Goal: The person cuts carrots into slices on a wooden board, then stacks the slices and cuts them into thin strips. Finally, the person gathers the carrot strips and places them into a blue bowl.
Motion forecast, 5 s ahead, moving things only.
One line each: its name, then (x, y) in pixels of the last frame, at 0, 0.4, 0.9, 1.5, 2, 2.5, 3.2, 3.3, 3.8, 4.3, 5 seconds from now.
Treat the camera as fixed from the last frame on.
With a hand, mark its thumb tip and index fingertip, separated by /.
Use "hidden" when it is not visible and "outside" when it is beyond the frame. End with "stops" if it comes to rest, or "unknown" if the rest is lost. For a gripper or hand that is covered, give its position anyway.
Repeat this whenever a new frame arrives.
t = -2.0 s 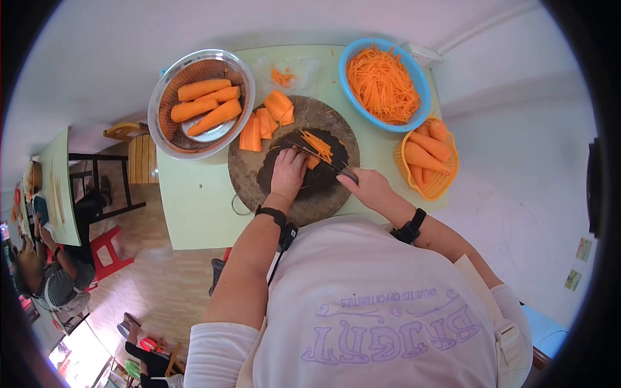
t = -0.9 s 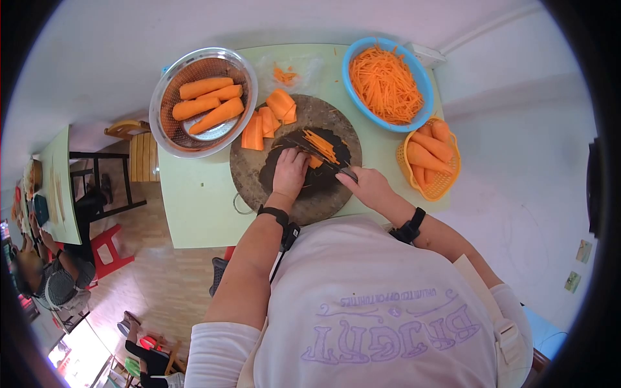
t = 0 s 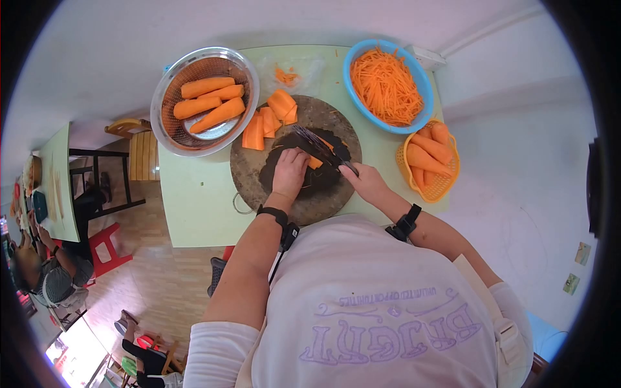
dark-bladed kitchen cleaver: (323, 150) (320, 158) (318, 157) (318, 156) (320, 159) (319, 160) (313, 154) (319, 151) (316, 158) (312, 156) (317, 161)
right hand: (341, 168)/(347, 176) (339, 177)/(351, 180) (336, 177)/(351, 180) (333, 172)/(346, 177) (341, 179)/(353, 183) (339, 180)/(351, 181) (329, 172)/(338, 172) (336, 169)/(342, 172) (336, 178)/(349, 181) (328, 175)/(343, 177) (336, 178)/(349, 184)

